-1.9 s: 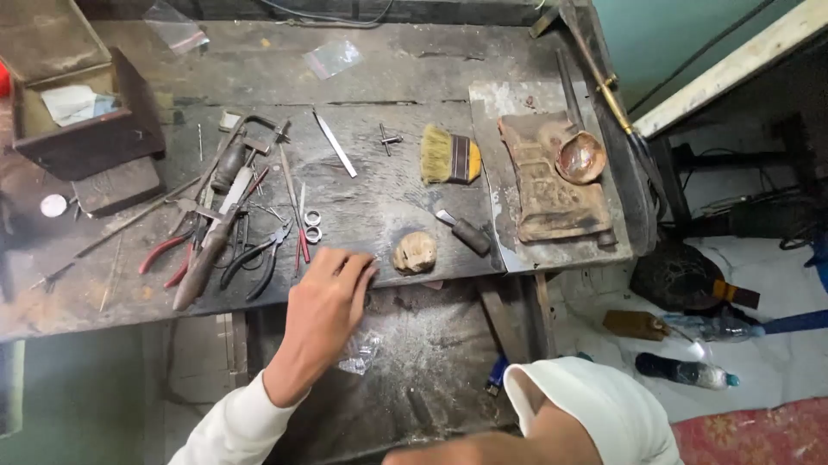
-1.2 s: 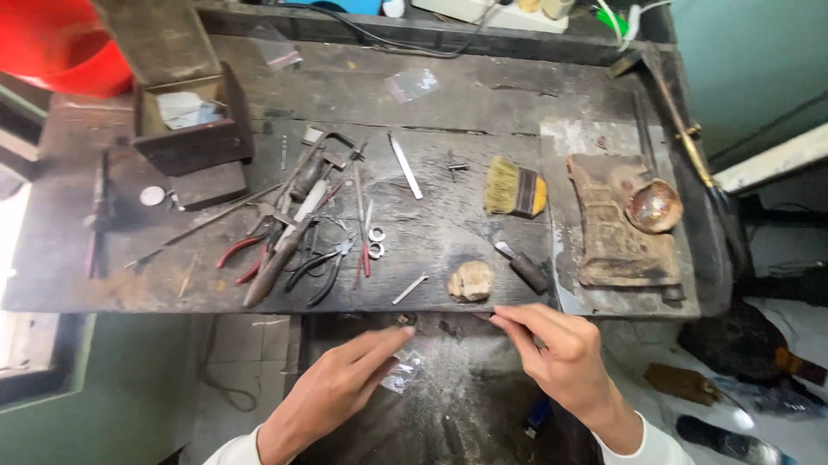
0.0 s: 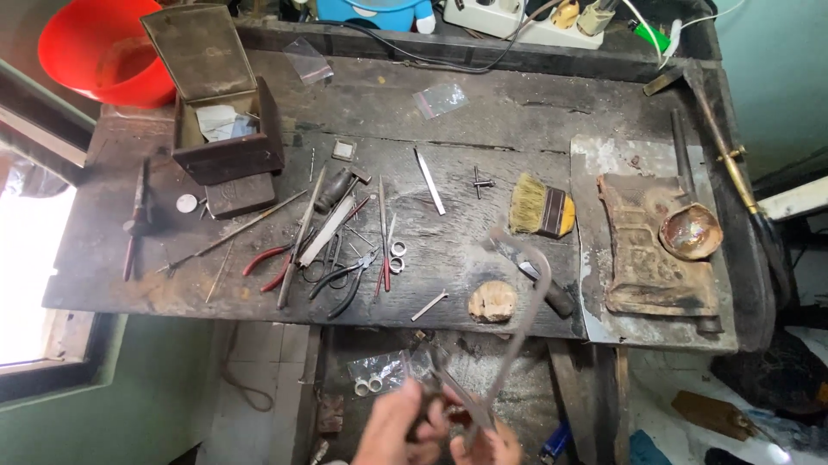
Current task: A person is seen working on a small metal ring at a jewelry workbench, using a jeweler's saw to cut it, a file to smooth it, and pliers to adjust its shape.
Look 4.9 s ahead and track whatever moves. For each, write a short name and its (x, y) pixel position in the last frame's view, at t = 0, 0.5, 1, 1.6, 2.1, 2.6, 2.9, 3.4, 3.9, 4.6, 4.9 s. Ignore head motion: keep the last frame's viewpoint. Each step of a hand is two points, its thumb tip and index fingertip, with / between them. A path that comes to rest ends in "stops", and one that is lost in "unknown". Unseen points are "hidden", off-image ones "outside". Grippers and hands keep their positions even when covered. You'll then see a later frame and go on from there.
jeweler's saw with dark handle: (498, 368) (609, 387) (527, 347) (471, 361) (457, 360) (460, 352) (457, 365) (543, 362) (567, 358) (518, 332) (490, 314)
white wax stick: (326, 232) (326, 232) (367, 244) (451, 360) (440, 342) (459, 357) (439, 329) (306, 228) (322, 207) stops
small silver metal workpiece: (430, 306) (430, 306) (430, 306) (430, 306) (430, 306) (430, 306) (430, 306) (430, 306) (430, 306) (481, 301) (481, 309)
left hand: (412, 379)/(437, 421) (371, 265)/(358, 254) (347, 258)/(357, 242) (440, 360)/(448, 368) (426, 338)/(442, 356) (440, 349)/(452, 369) (417, 328)/(433, 346) (307, 228)/(298, 215) (341, 231)/(321, 208) (483, 305)/(488, 294) (481, 309)/(478, 312)
right hand: (456, 432)/(447, 406) (532, 409)/(536, 371) (503, 404)/(527, 369) (481, 409)/(482, 384) (473, 415)/(487, 394) (475, 411)/(482, 389) (468, 418)/(478, 394) (518, 421)/(528, 393) (542, 411)/(553, 387) (522, 398)/(536, 367) (508, 376)/(510, 348)

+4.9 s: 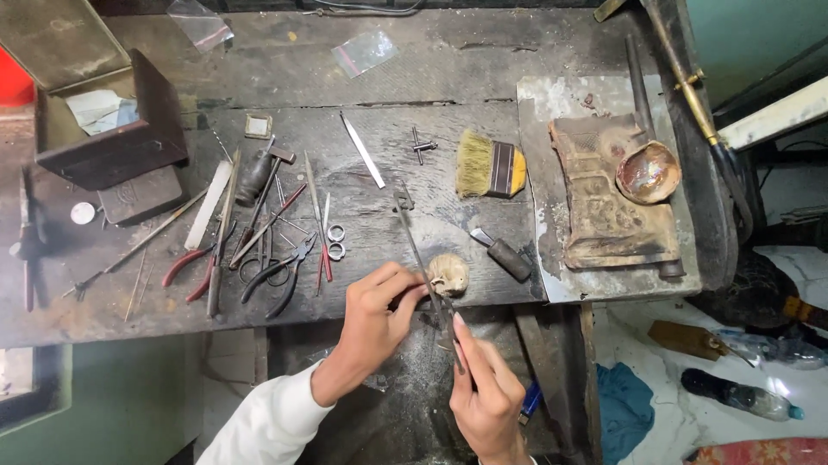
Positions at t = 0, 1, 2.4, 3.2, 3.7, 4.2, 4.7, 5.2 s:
jeweler's saw with dark handle: (432, 291) (427, 296) (436, 284) (448, 323) (443, 293) (437, 293) (458, 332) (436, 284)
right hand: (458, 352)/(458, 323) (453, 346)/(452, 318) (454, 350)/(457, 317) (462, 381)/(464, 343) (457, 367)/(463, 341) (453, 359)/(459, 331) (477, 399)/(477, 364) (454, 359)/(457, 323)

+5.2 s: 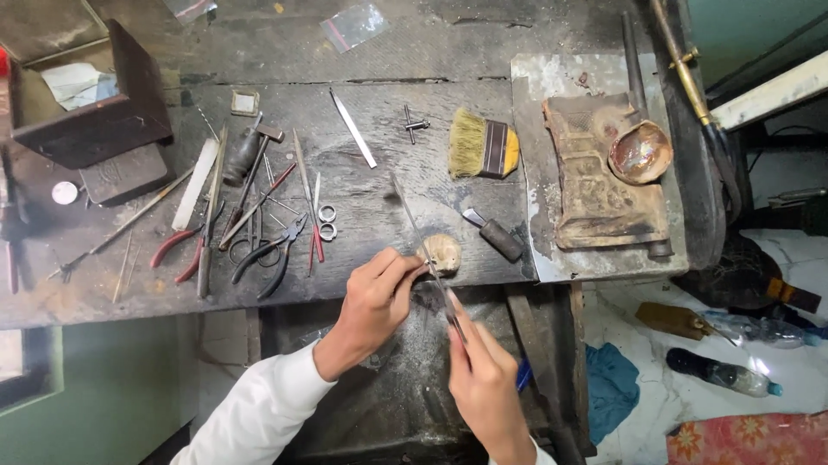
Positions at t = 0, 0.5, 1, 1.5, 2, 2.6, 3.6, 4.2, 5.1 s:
jeweler's saw with dark handle: (433, 267) (453, 316) (453, 296) (448, 293) (443, 286) (455, 320) (447, 306) (432, 269) (441, 287)
right hand: (451, 342)/(455, 306) (470, 375)/(470, 335) (469, 372)/(473, 350) (460, 352)/(464, 320) (461, 357)/(466, 329) (471, 377)/(470, 341) (465, 368)/(467, 330) (450, 339)/(452, 312) (462, 358)/(465, 326)

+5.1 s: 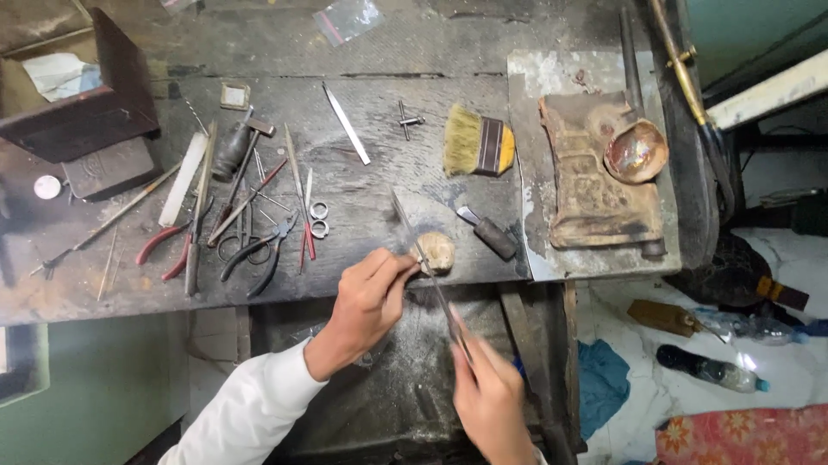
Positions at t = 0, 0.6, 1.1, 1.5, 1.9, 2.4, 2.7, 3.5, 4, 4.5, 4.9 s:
jeweler's saw with dark handle: (435, 284) (515, 310) (530, 304) (507, 307) (467, 316) (425, 333) (420, 331) (480, 311) (491, 307) (502, 303) (522, 293)
white wax stick: (182, 180) (182, 180) (182, 180) (181, 182) (303, 278) (366, 327) (283, 253) (187, 210) stops
small silver metal workpiece: (419, 261) (386, 261) (355, 268) (355, 268) (355, 268) (355, 268) (355, 268) (368, 261) (411, 254) (423, 257) (425, 262)
left hand: (413, 266)/(413, 264) (387, 266)/(387, 262) (294, 262)/(282, 286) (178, 205)/(163, 194) (285, 308)/(293, 264) (349, 344)/(375, 321) (269, 296)/(268, 255) (370, 288)/(360, 261) (406, 263)/(410, 249) (421, 262)/(429, 253) (423, 270)/(427, 257)
right hand: (455, 356)/(458, 323) (501, 373)/(500, 352) (505, 370)/(508, 345) (488, 369)/(484, 348) (453, 384)/(458, 360) (434, 384)/(430, 367) (439, 389)/(440, 367) (467, 373)/(471, 354) (472, 374)/(478, 353) (481, 369)/(485, 346) (484, 369)/(504, 335)

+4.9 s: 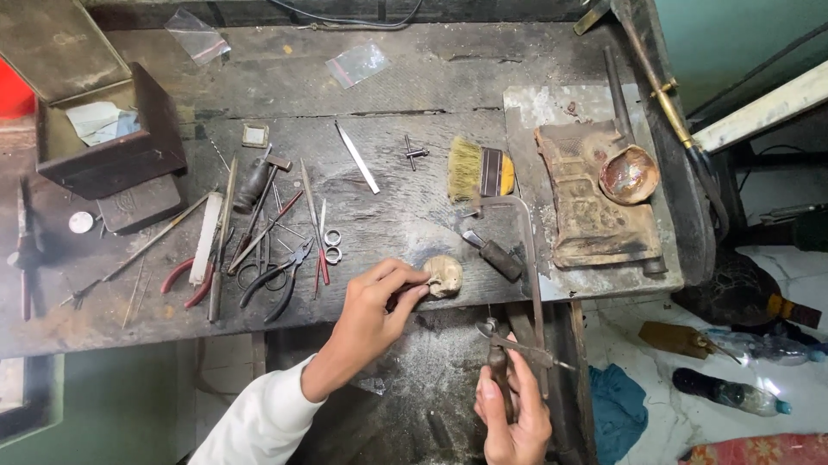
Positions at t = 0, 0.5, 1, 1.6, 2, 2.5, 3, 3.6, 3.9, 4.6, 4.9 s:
jeweler's saw with dark handle: (521, 310) (486, 306) (483, 301) (435, 299) (433, 288) (431, 288) (428, 288) (437, 311) (451, 333) (447, 324) (450, 333)
left hand: (425, 289)/(429, 277) (425, 290)/(431, 277) (427, 292)/(429, 277) (420, 283)/(420, 280) (420, 287)/(423, 276) (423, 288)/(424, 282) (421, 286)/(420, 285) stops
right hand: (489, 386)/(507, 352) (477, 381)/(488, 355) (474, 375)/(484, 350) (456, 356)/(458, 328) (452, 348)/(454, 321) (451, 348)/(453, 325) (450, 346)/(449, 317) (461, 370)/(457, 337) (473, 392)/(471, 357) (469, 381)/(469, 349) (468, 385)/(469, 353)

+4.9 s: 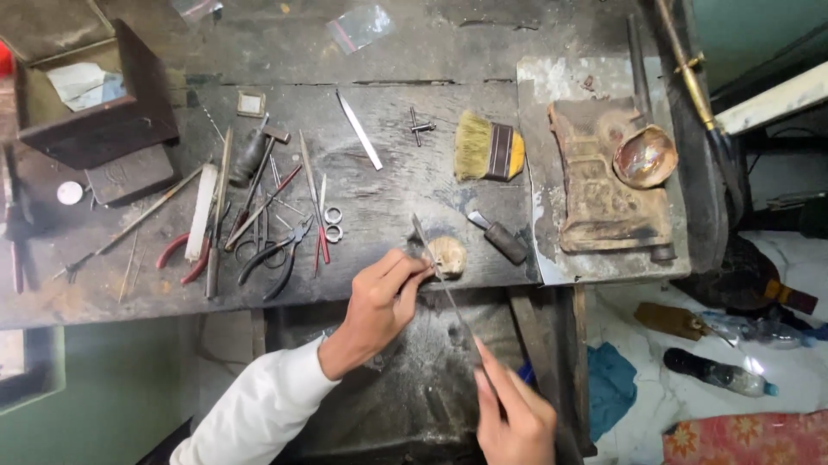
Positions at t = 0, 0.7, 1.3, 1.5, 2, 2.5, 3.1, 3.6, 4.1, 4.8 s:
jeweler's saw with dark handle: (455, 313) (447, 281) (444, 278) (454, 303) (492, 307) (482, 307) (489, 300) (487, 301) (427, 320) (424, 319)
white wax stick: (201, 212) (201, 212) (201, 212) (201, 212) (201, 212) (201, 212) (201, 212) (188, 209) (365, 311) (274, 239)
small silver metal workpiece: (431, 266) (431, 263) (433, 261) (431, 262) (435, 264) (382, 265) (375, 265) stops
left hand: (429, 267)/(426, 267) (428, 268)/(427, 266) (430, 268)/(427, 269) (428, 268)/(428, 264) (430, 272)/(429, 265) (395, 277)/(391, 259) (291, 294)/(268, 306) (181, 230)/(152, 204) (349, 331)/(371, 289) (274, 282)/(261, 233)
right hand: (472, 366)/(474, 334) (464, 353)/(470, 324) (466, 349)/(467, 322) (468, 368)/(476, 342) (491, 371)/(499, 349) (491, 372)/(498, 348) (493, 365)/(504, 339) (485, 368)/(489, 342) (448, 375)/(453, 351) (448, 381)/(453, 356)

